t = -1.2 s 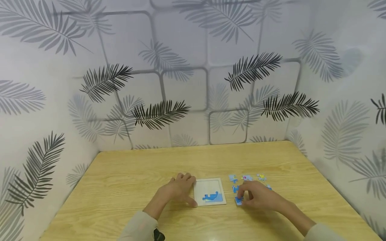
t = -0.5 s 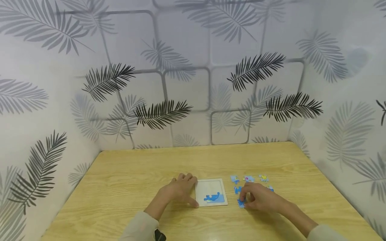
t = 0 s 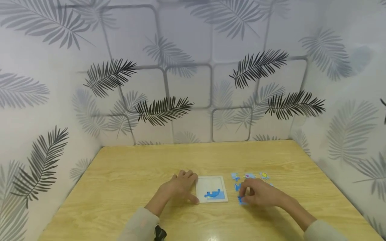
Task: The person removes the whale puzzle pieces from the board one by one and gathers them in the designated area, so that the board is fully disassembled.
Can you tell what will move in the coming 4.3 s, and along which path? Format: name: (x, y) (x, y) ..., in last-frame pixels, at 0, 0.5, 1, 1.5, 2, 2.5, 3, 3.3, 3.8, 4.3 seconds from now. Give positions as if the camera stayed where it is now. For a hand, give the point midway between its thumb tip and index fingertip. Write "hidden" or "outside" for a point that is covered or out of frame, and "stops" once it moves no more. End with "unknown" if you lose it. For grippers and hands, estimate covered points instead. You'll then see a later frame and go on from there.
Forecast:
blue edge puzzle piece: (212, 195) (212, 195) (211, 194) (211, 194) (212, 194) (220, 192) (240, 191) (250, 190) (258, 196) (257, 199)
right hand: (238, 192) (218, 187) (210, 190) (209, 191) (209, 191) (219, 187) (237, 186) (245, 187) (254, 192) (254, 194)

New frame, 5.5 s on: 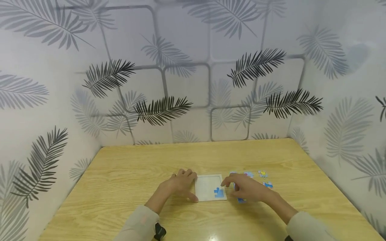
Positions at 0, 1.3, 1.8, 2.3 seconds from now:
light blue corner puzzle piece: (219, 193) (244, 190) (272, 195) (273, 197)
right hand: (224, 185) (241, 185) (267, 189) (266, 192)

